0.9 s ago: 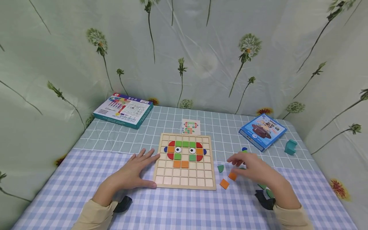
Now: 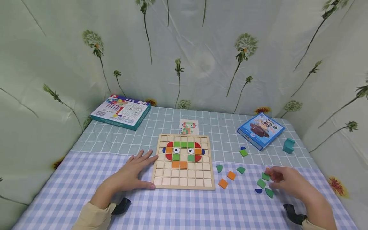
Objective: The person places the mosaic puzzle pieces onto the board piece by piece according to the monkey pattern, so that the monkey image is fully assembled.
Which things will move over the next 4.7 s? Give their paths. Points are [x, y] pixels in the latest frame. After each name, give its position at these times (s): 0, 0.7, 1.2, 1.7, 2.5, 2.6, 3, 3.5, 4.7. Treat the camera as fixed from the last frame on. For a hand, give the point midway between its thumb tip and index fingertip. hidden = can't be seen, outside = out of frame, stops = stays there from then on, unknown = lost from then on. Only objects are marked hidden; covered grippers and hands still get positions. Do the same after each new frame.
light green square tile: [266, 177] [264, 175] [260, 173] [235, 163] [185, 169] [182, 170] [176, 172] stops
right hand: [266, 181] [263, 178] [258, 175] [233, 167] [183, 172] [180, 173] [174, 175] [173, 176] [213, 171]

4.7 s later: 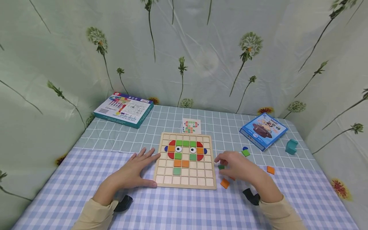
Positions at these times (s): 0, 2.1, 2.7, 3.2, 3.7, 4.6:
orange square tile: [233, 178] [220, 169] [204, 167] [188, 171] [186, 172] [185, 172]
right hand: [215, 171] [218, 173] [203, 171] [187, 173] [185, 175] [185, 177]

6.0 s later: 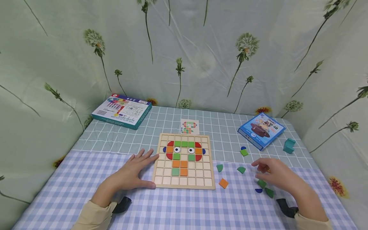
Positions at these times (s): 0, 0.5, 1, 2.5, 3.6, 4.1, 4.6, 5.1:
light green square tile: [262, 183] [262, 183] [261, 181] [224, 169] [179, 178] [175, 180] stops
right hand: [253, 174] [260, 184] [260, 184] [223, 172] [178, 180] [175, 182] stops

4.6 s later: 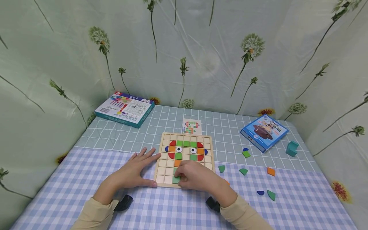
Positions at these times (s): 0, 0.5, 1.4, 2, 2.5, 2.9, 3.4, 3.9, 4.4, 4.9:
orange square tile: [228, 183] [228, 183] [228, 183] [225, 184] [225, 183] [223, 181] [202, 179] [189, 181] [185, 181] [185, 181]
right hand: [176, 182] [176, 184] [221, 182] [224, 189] [224, 188] [222, 186] [202, 183] [189, 183] [186, 184] [185, 184]

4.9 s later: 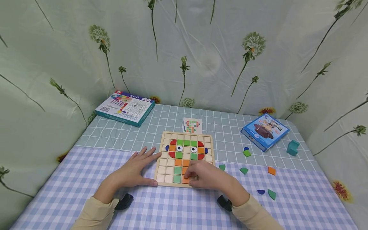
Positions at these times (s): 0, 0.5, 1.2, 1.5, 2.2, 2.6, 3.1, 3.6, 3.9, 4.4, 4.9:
green quarter-circle tile: [244, 171] [244, 171] [244, 171] [244, 171] [244, 171] [242, 171] [233, 167] [211, 168] [199, 171] [194, 171] [193, 172]
right hand: [186, 183] [184, 183] [199, 176] [231, 168] [241, 175] [240, 174] [230, 170] [208, 171] [197, 173] [190, 174] [189, 174]

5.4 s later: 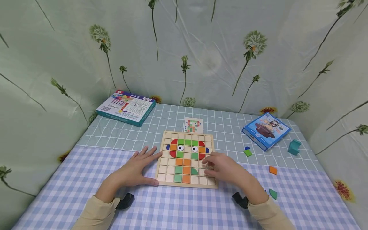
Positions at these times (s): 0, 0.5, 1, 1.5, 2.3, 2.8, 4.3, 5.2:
green quarter-circle tile: [223, 167] [223, 167] [223, 167] [222, 168] [223, 167] [212, 163] [171, 162] [172, 162]
right hand: [203, 170] [238, 171] [224, 172] [220, 172] [220, 172] [209, 166] [169, 164] [178, 164]

